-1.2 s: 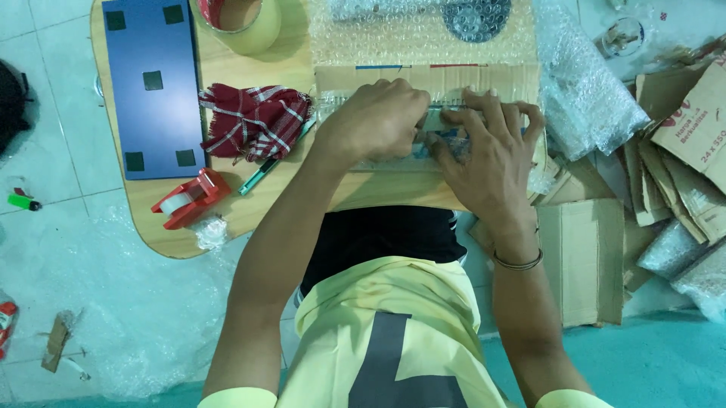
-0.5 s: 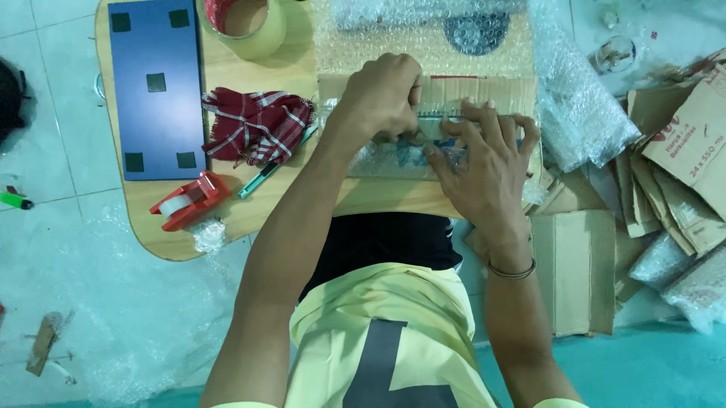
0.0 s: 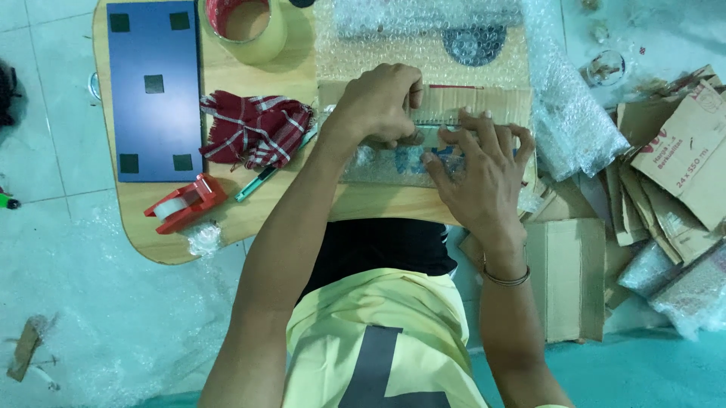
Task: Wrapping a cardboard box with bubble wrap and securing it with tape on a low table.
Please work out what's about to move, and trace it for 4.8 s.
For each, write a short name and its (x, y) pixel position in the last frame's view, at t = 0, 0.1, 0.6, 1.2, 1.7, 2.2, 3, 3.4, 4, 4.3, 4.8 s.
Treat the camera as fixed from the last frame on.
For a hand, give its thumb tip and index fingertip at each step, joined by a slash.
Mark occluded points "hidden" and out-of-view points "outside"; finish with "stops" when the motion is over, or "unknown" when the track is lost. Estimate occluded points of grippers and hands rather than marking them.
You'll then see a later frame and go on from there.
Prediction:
red tape dispenser: (186, 204) (186, 204) (186, 204) (186, 204) (186, 204) (186, 204) (242, 229) (332, 226) (333, 232) (331, 230) (337, 239)
left hand: (404, 138)/(410, 112) (403, 140)/(411, 112) (422, 137)/(413, 110) (405, 153)/(413, 126) (385, 166)/(380, 137) (178, 228)/(105, 205) (259, 243)/(213, 215) (331, 241)/(321, 221) (324, 245)/(318, 227) (320, 247)/(310, 226) (325, 260)/(313, 233)
right hand: (425, 157)/(446, 140) (425, 157)/(447, 139) (423, 158)/(446, 137) (419, 152)/(438, 134) (430, 150)/(436, 135) (434, 170)/(441, 134) (452, 147)/(446, 134) (333, 262)/(349, 217) (354, 253)/(363, 251) (362, 246)/(366, 247) (369, 252)/(376, 252)

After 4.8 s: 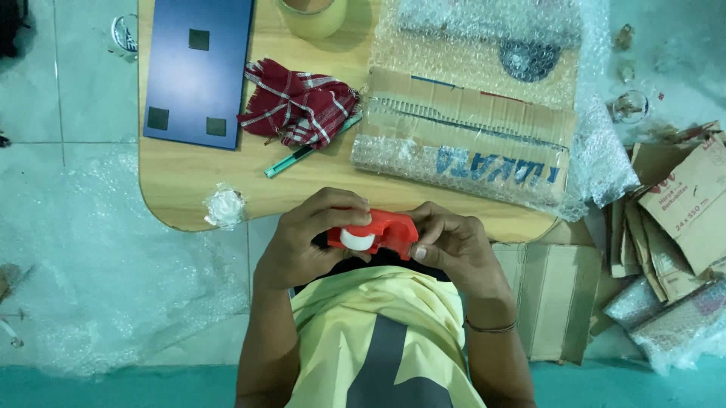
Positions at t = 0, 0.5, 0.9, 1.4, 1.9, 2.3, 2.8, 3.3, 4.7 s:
red tape dispenser: (372, 232) (377, 238) (383, 238) (397, 236) (395, 240) (394, 244) (405, 258) (247, 198) (338, 215)
strip of clear tape: hidden hidden hidden hidden hidden hidden hidden (487, 242) (549, 197)
left hand: (372, 250)/(369, 221) (376, 261)/(375, 224) (383, 264)/(381, 227) (399, 263)/(392, 227) (396, 270)/(387, 235) (395, 268)/(384, 240) (394, 275)/(387, 261) (265, 210)/(221, 192) (554, 211)/(547, 200)
right hand: (411, 249)/(415, 249) (413, 256)/(421, 257) (422, 250)/(428, 254) (439, 234)/(447, 247) (434, 237)/(445, 251) (430, 245)/(437, 256) (432, 253)/(443, 269) (490, 252)/(479, 241) (540, 198)/(558, 181)

